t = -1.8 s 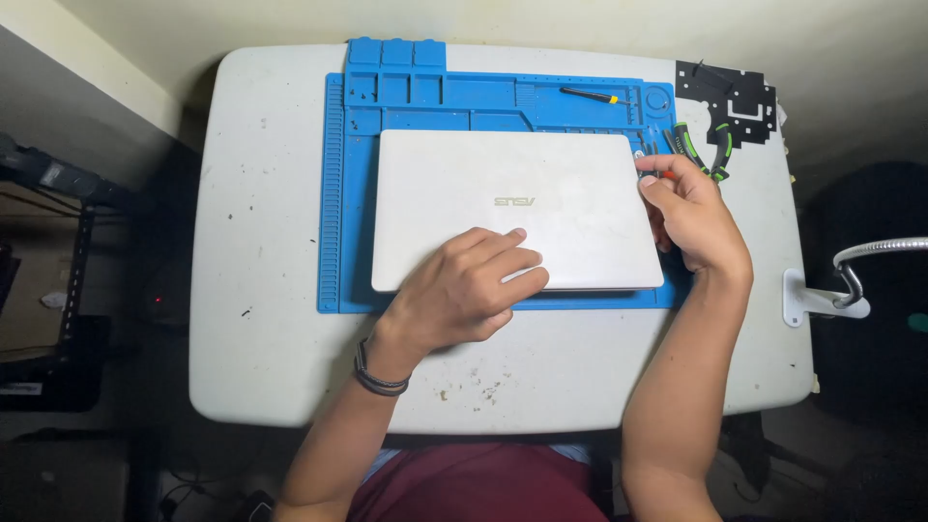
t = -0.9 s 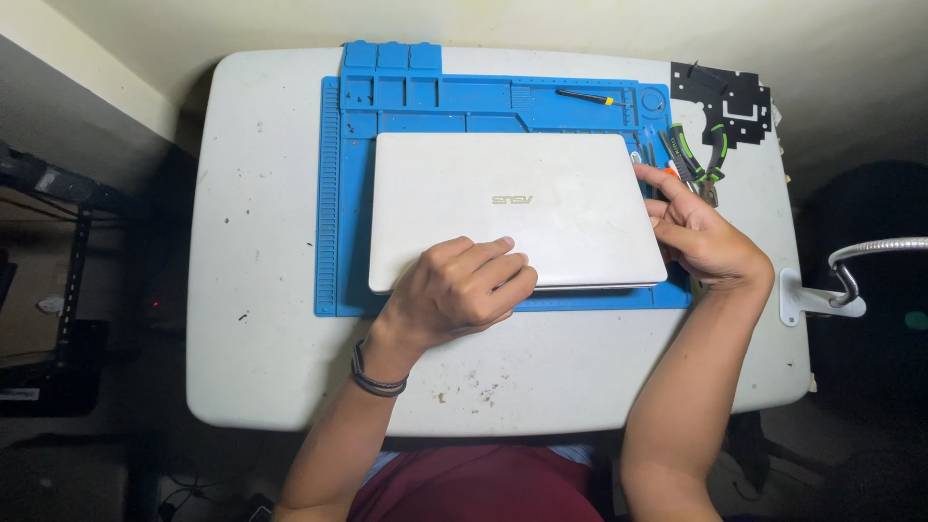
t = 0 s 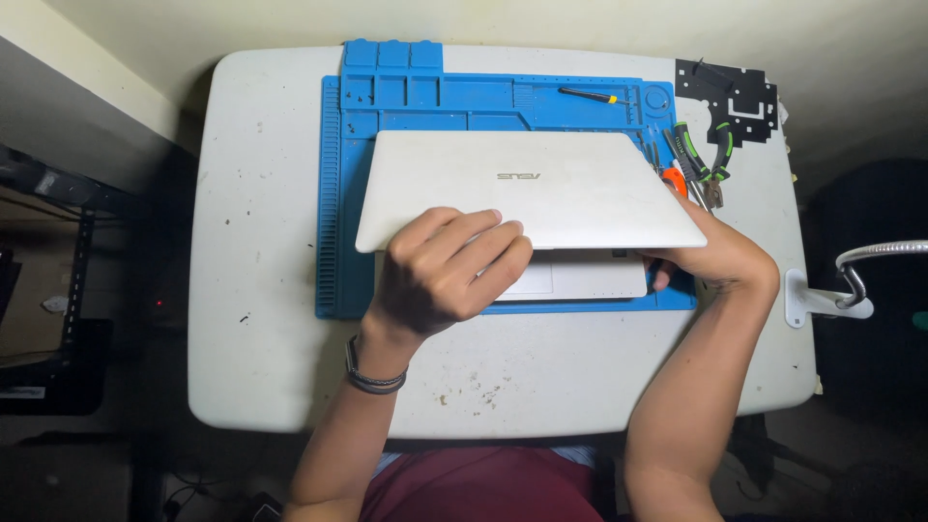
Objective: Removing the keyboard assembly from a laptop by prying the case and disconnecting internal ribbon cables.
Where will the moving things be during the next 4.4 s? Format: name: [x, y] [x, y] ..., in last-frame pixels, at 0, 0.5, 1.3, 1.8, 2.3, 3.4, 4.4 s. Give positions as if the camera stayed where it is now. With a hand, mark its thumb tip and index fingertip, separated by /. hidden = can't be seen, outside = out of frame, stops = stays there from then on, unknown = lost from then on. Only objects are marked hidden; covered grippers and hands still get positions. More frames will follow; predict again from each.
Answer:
white ASUS laptop: [519, 203] [526, 194] [508, 188] [507, 182] [506, 181] [507, 144] [508, 133]
white keyboard and palm rest assembly: [558, 276] [558, 276] [505, 218] stops
left hand: [515, 220]/[515, 252] [505, 116]/[518, 146] [373, 128]/[389, 98] [377, 115]/[373, 138] [365, 121]/[388, 137] [391, 145]/[401, 127] [394, 167]/[391, 108]
right hand: [638, 234]/[612, 185] [619, 250]/[628, 196] [652, 134]/[615, 135] [658, 125]/[625, 143] [652, 130]/[620, 138] [626, 118]/[609, 124] [626, 142]/[630, 106]

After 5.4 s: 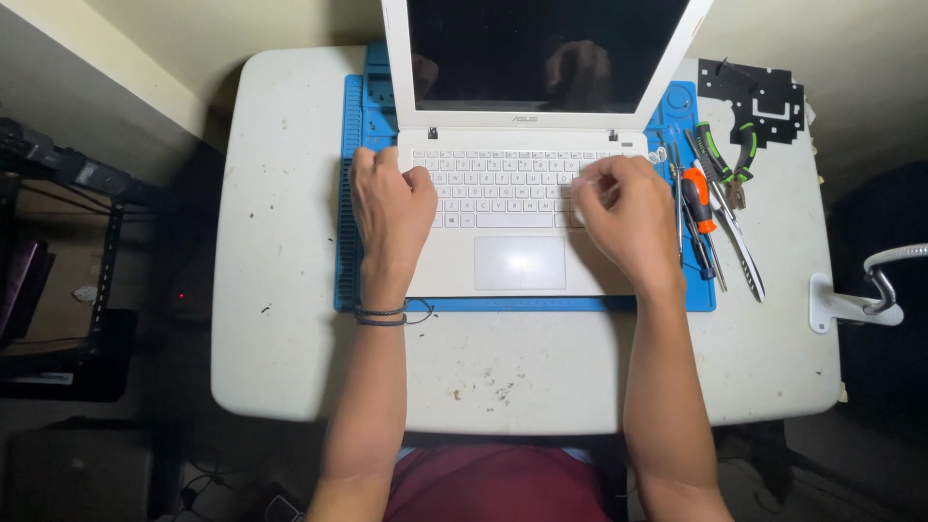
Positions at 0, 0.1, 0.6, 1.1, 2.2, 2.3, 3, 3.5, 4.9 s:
left hand: [404, 178]/[399, 163] [404, 179]/[396, 158] [448, 167]/[438, 135] [531, 304]/[565, 229] [546, 300]/[556, 253] [547, 298]/[555, 250] [550, 291]/[560, 239] [549, 278]/[554, 247] [540, 266]/[539, 282]
right hand: [579, 184]/[585, 182] [560, 191]/[574, 168] [627, 157]/[649, 148] [645, 164]/[654, 162] [637, 165]/[646, 157] [592, 196]/[607, 177] [572, 305]/[573, 228] [656, 205]/[641, 189] [656, 230]/[648, 202]

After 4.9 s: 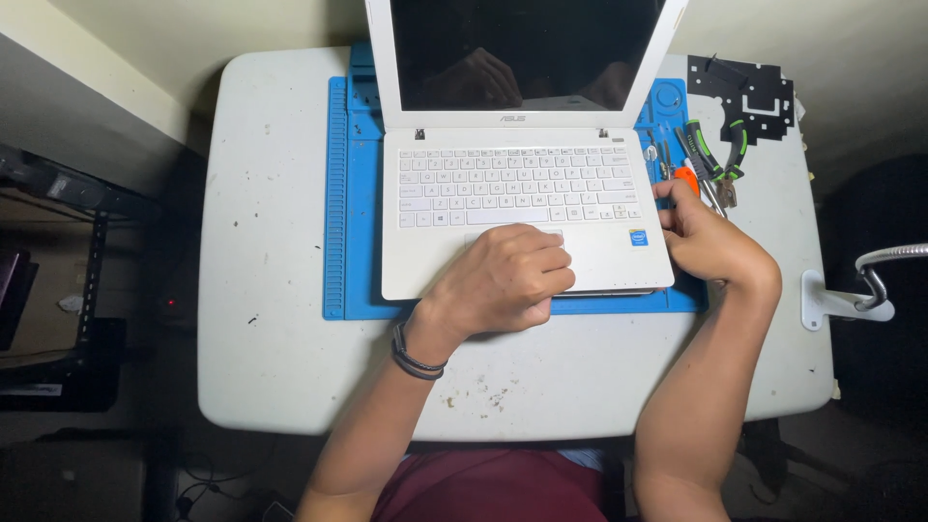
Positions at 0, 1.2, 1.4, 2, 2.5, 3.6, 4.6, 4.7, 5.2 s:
white keyboard and palm rest assembly: [519, 209] [518, 205] [520, 203] [519, 202] [516, 199] [537, 160] [560, 241] [560, 245] [571, 265]
left hand: [533, 273]/[532, 290] [533, 271]/[535, 275] [540, 273]/[532, 263] [544, 260]/[545, 223] [388, 163]/[359, 135] [395, 157]/[416, 119] [357, 234]/[412, 215] [359, 235]/[411, 215] [356, 300]/[408, 258]
right hand: [649, 233]/[640, 204] [636, 194]/[646, 199] [640, 191]/[646, 199] [638, 193]/[647, 206] [646, 193]/[644, 176] [691, 156]/[678, 143] [729, 254]/[737, 221] [738, 260]/[731, 232] [745, 283]/[760, 262]

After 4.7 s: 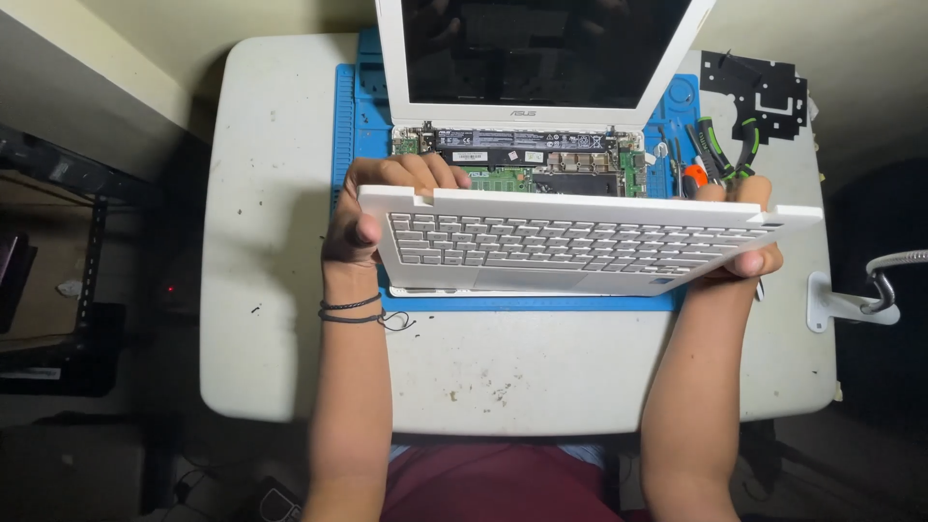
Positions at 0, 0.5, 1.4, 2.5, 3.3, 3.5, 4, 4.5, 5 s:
white keyboard and palm rest assembly: [568, 242] [576, 254] [576, 279] [553, 331] [556, 338] stops
left hand: [368, 229]/[421, 209] [365, 295]/[418, 254] [359, 336]/[378, 294] [362, 336]/[417, 297] [499, 240]/[506, 225] [497, 243]/[505, 224] [481, 262]/[501, 244] [487, 251]/[499, 234] [495, 251]/[506, 236]
right hand: [749, 262]/[743, 233] [757, 285]/[774, 264] [770, 323]/[767, 303] [761, 279]/[705, 292] [572, 234]/[552, 238] [563, 246]/[546, 240] [557, 232]/[537, 231] [557, 222]/[537, 228] [562, 215]/[536, 225]

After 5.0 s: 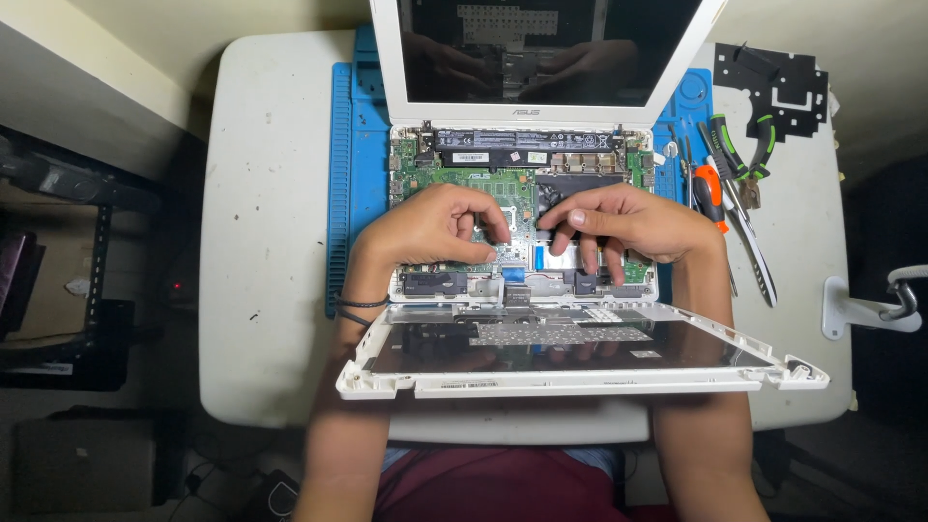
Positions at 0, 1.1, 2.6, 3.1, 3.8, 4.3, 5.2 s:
white keyboard and palm rest assembly: [561, 351] [561, 351] [559, 336] [560, 328] [558, 330] [553, 331] [550, 343]
left hand: [496, 256]/[507, 240] [471, 235]/[498, 264] [344, 370]/[354, 362] [340, 366]/[344, 360] [341, 365]/[346, 352] [336, 363]/[347, 354] [335, 370]/[343, 360]
right hand: [566, 219]/[539, 228] [568, 233]/[540, 244] [556, 258]/[531, 252] [522, 259]/[523, 244] [521, 257]/[525, 250] stops

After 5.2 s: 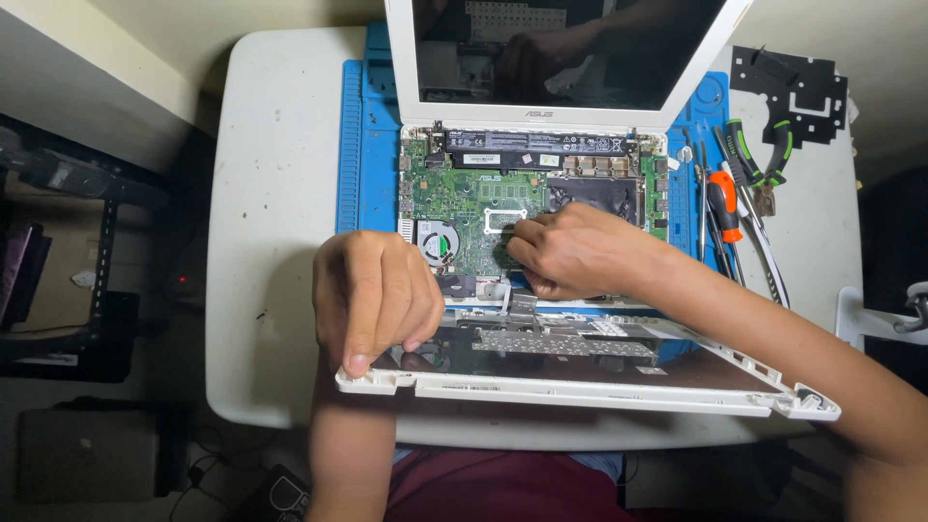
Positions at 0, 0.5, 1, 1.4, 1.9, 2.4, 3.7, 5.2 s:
white keyboard and palm rest assembly: [570, 364] [572, 362] [573, 357] [572, 356] [572, 361] [572, 358] [571, 355] [563, 254]
left hand: [343, 379]/[352, 369] [341, 376]/[349, 368] [340, 372]/[350, 365] [339, 372]/[350, 363] [342, 373]/[350, 364] [340, 372]/[349, 362] [338, 369]/[351, 359] [429, 169]/[462, 170]
right hand: [536, 265]/[534, 257] [546, 258]/[539, 259] [513, 263]/[526, 252] [508, 269]/[516, 254] [509, 271]/[507, 251] [514, 257]/[512, 252] [526, 283]/[522, 287] [753, 178]/[713, 124]

